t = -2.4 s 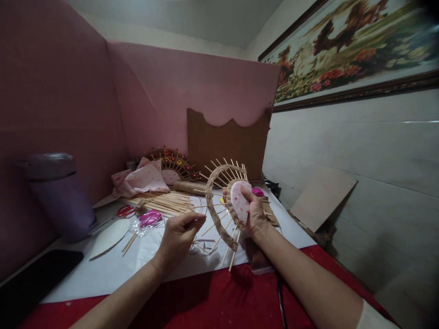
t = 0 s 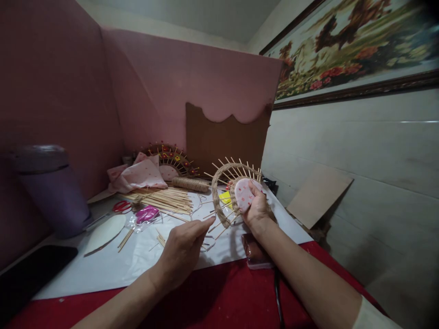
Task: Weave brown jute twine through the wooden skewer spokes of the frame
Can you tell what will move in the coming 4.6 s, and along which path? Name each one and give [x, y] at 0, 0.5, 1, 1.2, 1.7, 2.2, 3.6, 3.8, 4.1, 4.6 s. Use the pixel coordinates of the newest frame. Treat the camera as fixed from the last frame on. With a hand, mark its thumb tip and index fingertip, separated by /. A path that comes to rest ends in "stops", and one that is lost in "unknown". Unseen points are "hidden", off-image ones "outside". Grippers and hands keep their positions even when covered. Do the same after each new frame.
fan-shaped skewer frame with jute arc and pink fabric center: [235, 193] [235, 194] [240, 190] [240, 190] [241, 189] [243, 189] [233, 195] [233, 194] hidden hidden
left hand: [208, 230]/[216, 221] [209, 233]/[219, 224] [212, 238]/[221, 229] [211, 239]/[222, 231] [213, 237]/[215, 220] [215, 240]/[222, 231] [210, 229]/[215, 226] [210, 222]/[210, 232] [206, 219]/[209, 227] [207, 220]/[209, 227]

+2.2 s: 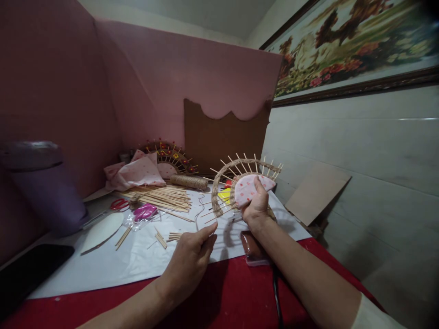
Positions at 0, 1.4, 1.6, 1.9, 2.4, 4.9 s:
fan-shaped skewer frame with jute arc and pink fabric center: [241, 186] [232, 192] [232, 191] hidden hidden [232, 193]
left hand: [214, 237]/[221, 228] [209, 226]/[213, 224] [208, 219]/[208, 230] [205, 217]/[208, 224] [205, 218]/[208, 225] [218, 226]/[216, 231]
right hand: [256, 177]/[249, 177] [246, 181]/[243, 182] [246, 181]/[242, 181] unknown

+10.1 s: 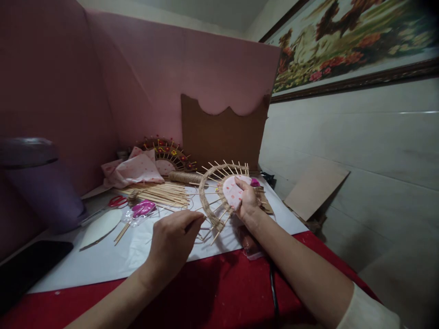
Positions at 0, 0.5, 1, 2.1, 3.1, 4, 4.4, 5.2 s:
left hand: [202, 220]/[205, 223] [200, 217]/[200, 219] [198, 214]/[198, 218] [198, 214]/[196, 217] [197, 210]/[192, 216] [200, 207]/[193, 221] [202, 209]/[190, 224] [200, 212]/[192, 223]

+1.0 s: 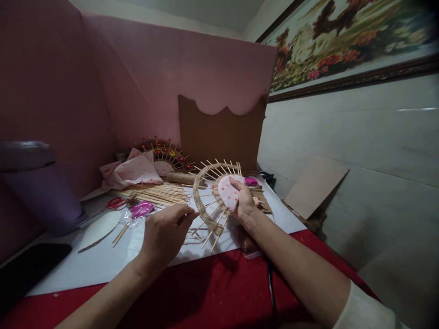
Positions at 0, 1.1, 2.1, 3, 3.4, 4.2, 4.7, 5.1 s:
left hand: [196, 215]/[195, 218] [196, 214]/[193, 218] [195, 210]/[190, 217] [197, 208]/[191, 221] [200, 210]/[188, 225] [197, 213]/[190, 224] [192, 208]/[180, 219] [191, 207]/[179, 219]

